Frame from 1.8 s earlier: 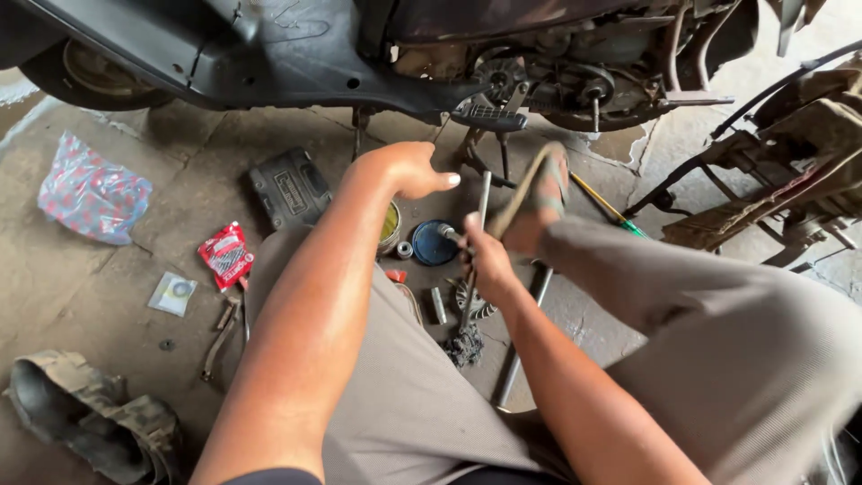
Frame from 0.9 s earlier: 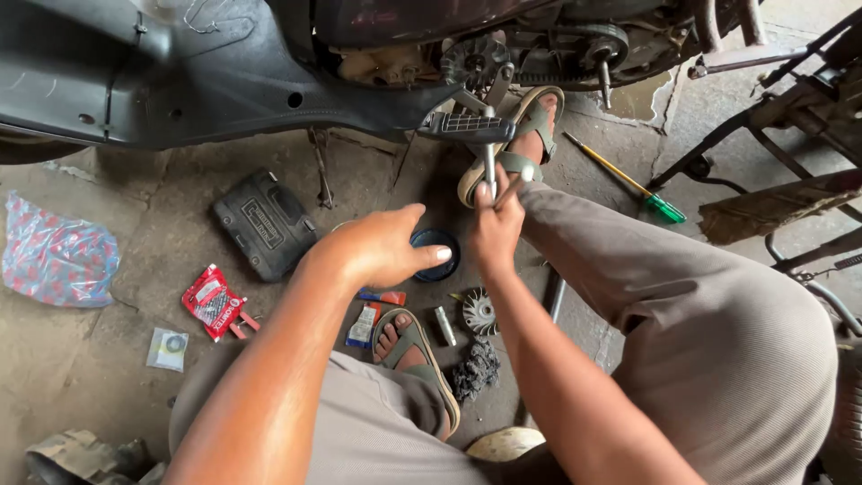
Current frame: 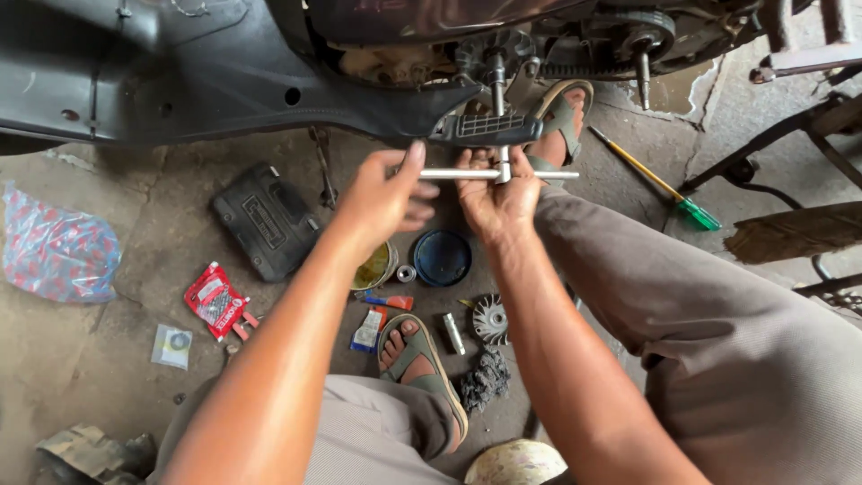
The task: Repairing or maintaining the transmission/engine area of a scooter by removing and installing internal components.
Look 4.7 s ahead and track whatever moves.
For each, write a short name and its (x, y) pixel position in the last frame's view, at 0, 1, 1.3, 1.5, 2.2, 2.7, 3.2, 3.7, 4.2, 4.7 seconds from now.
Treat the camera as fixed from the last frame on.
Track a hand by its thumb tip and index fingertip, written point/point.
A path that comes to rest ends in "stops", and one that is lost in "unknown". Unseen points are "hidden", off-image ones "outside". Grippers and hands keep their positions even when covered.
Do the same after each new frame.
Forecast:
T-handle socket wrench: (504, 170) (508, 166) (500, 158) (500, 177) (488, 135) (502, 173) (492, 161) (497, 180) (501, 179) (501, 170)
left hand: (420, 150)/(414, 162) (446, 159)/(437, 163) (483, 133)/(469, 147) (455, 99)/(441, 127) (508, 127)/(487, 118) (452, 169)/(432, 169) (492, 128)/(461, 138) (460, 174)/(443, 191) (489, 186)/(459, 199) (490, 173)/(445, 193)
right hand: (515, 140)/(503, 140) (527, 160)/(502, 160) (486, 160)/(503, 161) (496, 152)/(480, 155) (477, 155)/(493, 152) (515, 144)/(490, 149) (478, 165)/(494, 162) (490, 163)/(481, 160) (501, 169)/(488, 162) (551, 168)/(550, 156)

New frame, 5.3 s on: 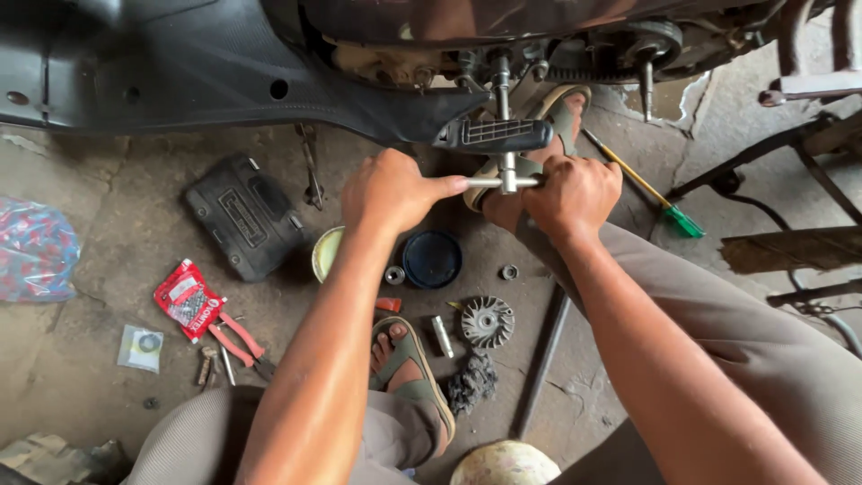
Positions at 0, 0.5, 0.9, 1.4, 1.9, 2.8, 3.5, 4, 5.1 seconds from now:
T-handle socket wrench: (508, 178) (508, 181) (521, 185) (520, 187) (524, 107) (515, 61) (530, 208) (514, 182) (505, 190)
left hand: (465, 185)/(413, 196) (472, 174)/(422, 169) (337, 111)/(396, 121) (425, 90)/(488, 129) (597, 93)/(591, 127) (660, 107)/(614, 102) (408, 181)/(429, 183) (476, 166)/(497, 157) (411, 187)/(417, 204)
right hand: (542, 186)/(549, 181) (515, 188)/(533, 187) (530, 188)/(538, 187) (505, 195)/(526, 202) (604, 157)/(591, 154) (483, 163)/(495, 135) (517, 212)/(531, 207) (526, 183)/(537, 177) (544, 199)/(567, 201)

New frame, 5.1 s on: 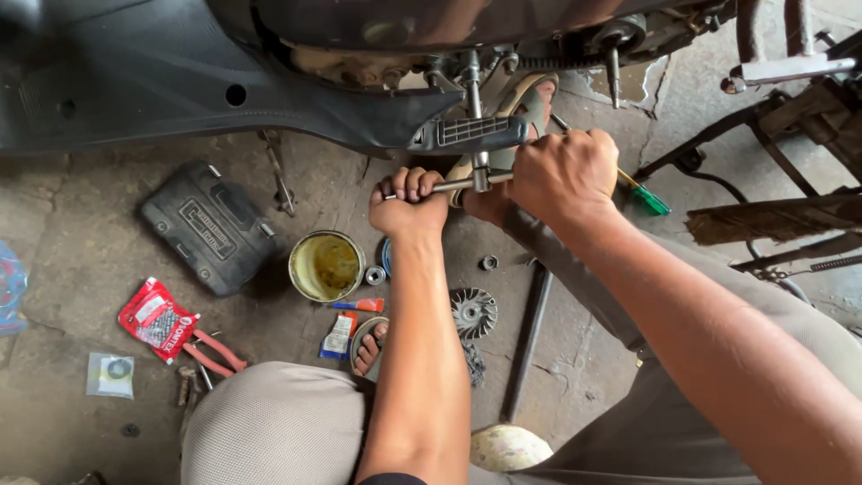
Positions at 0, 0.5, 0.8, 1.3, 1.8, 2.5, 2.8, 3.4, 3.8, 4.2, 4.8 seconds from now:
T-handle socket wrench: (481, 176) (482, 178) (484, 179) (485, 176) (483, 179) (505, 197) (506, 170) (490, 167) (476, 179) (476, 171) (486, 177)
left hand: (385, 179)/(392, 196) (367, 174)/(379, 194) (366, 172)/(379, 186) (369, 170)/(382, 185) (366, 175)/(390, 187) (406, 182)/(465, 173) (393, 198)/(465, 147) (429, 162)/(472, 139) (404, 162)/(450, 143) (419, 165)/(454, 137) (407, 176)/(411, 189)
right hand: (519, 183)/(543, 184) (517, 183)/(529, 175) (513, 181)/(518, 171) (495, 181)/(519, 176) (497, 191)/(517, 179) (495, 212)/(492, 199) (499, 178)/(489, 143) (480, 178)/(482, 151) (497, 201)/(544, 177) (505, 185)/(564, 184) (551, 168)/(564, 181)

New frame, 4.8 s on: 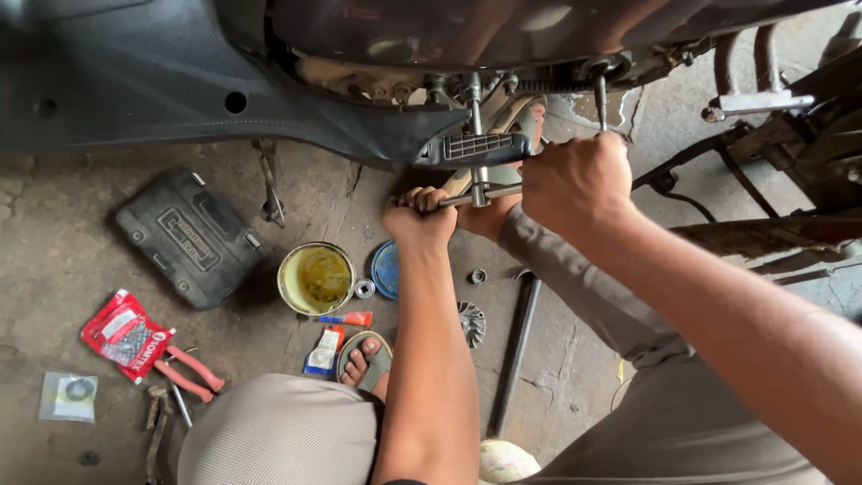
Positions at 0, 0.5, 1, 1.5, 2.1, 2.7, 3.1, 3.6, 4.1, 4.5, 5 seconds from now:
T-handle socket wrench: (480, 191) (482, 190) (482, 193) (494, 194) (495, 193) (495, 194) (495, 196) (505, 196) (452, 232) (469, 301) (457, 326)
Y-shaped pulley holder tool: (493, 110) (493, 110) (493, 110) (493, 110) (493, 110) (493, 110) (493, 110) (493, 110) (493, 110) (493, 110) (489, 129)
left hand: (396, 191)/(402, 203) (398, 191)/(403, 206) (391, 192)/(398, 207) (400, 191)/(404, 205) (401, 195)/(401, 207) (398, 195)/(400, 208) (397, 197)/(402, 210) (411, 183)/(434, 183) (441, 193)/(455, 201) (466, 260)/(470, 280) (466, 299)/(462, 315)
right hand: (548, 183)/(561, 196) (547, 186)/(558, 197) (533, 183)/(551, 196) (502, 204)/(559, 197) (515, 193)/(547, 192) (494, 221)/(543, 196) (491, 224)/(539, 196) (523, 204)/(544, 196) (591, 298)/(586, 290) (552, 135)/(559, 117) (503, 80)/(506, 72)

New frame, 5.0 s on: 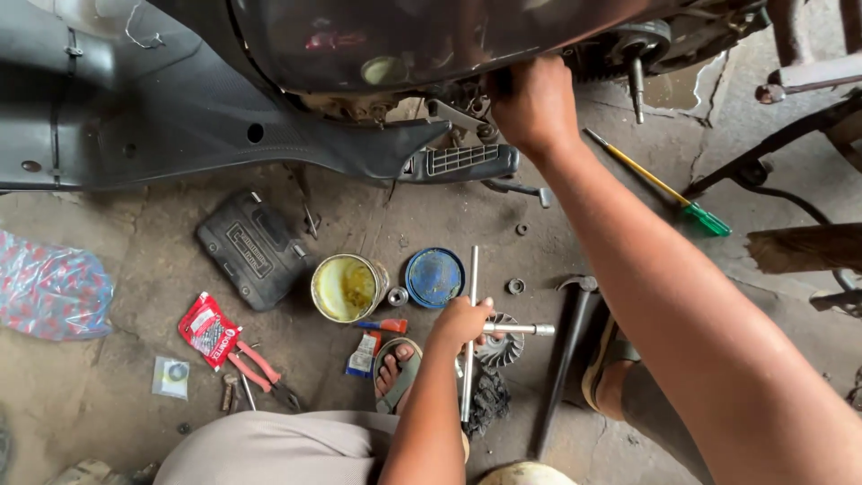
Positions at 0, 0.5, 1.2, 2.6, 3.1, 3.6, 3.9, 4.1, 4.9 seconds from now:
T-handle socket wrench: (477, 327) (473, 329) (466, 338) (531, 452) (511, 428) stops
Y-shaped pulley holder tool: (471, 125) (475, 124) (528, 110) (609, 238) stops
finned variator pulley: (467, 94) (467, 94) (467, 94) (467, 94) (467, 94) (467, 94) (467, 94) (467, 94) (466, 64)
left hand: (491, 299)/(490, 315) (483, 303)/(484, 318) (476, 313)/(476, 329) (538, 443)/(529, 430) (388, 140)/(328, 140) (420, 135)/(326, 107) stops
right hand: (490, 68)/(495, 58) (487, 90)/(501, 69) (518, 131)/(522, 113) (588, 212)/(595, 199) (502, 57)/(510, 42) (487, 58)/(484, 46) (491, 63)/(484, 54) (488, 62)/(498, 49) (479, 55)/(461, 71)

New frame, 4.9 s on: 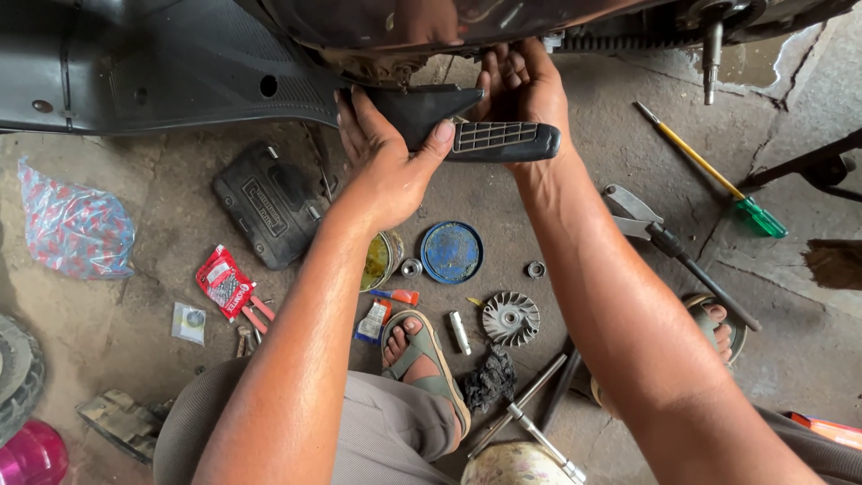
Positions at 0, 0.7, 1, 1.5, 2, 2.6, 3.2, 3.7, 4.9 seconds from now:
finned variator pulley: (512, 46) (515, 49) (511, 47) (521, 50) (547, 45) (538, 54) (553, 55) (550, 51) (561, 38)
toothed rubber drive belt: (626, 43) (626, 43) (626, 43) (626, 43) (704, 35) (706, 40) (696, 54) (710, 40) (779, 18)
left hand: (450, 129)/(347, 85) (451, 133)/(348, 87) (450, 132)/(348, 87) (477, 132)/(411, 116) (586, 52)/(562, 45) (492, 92)/(465, 57) (543, 21)/outside (520, 34)/outside (516, 46)/(498, 42)
right hand: (530, 29)/(506, 49) (532, 25)/(518, 60) (527, 28)/(519, 72) (555, 49)/(542, 65) (581, 37)/(579, 58) (567, 51)/(572, 65) (582, 52)/(573, 57) (578, 44)/(570, 55) outside/(608, 16)

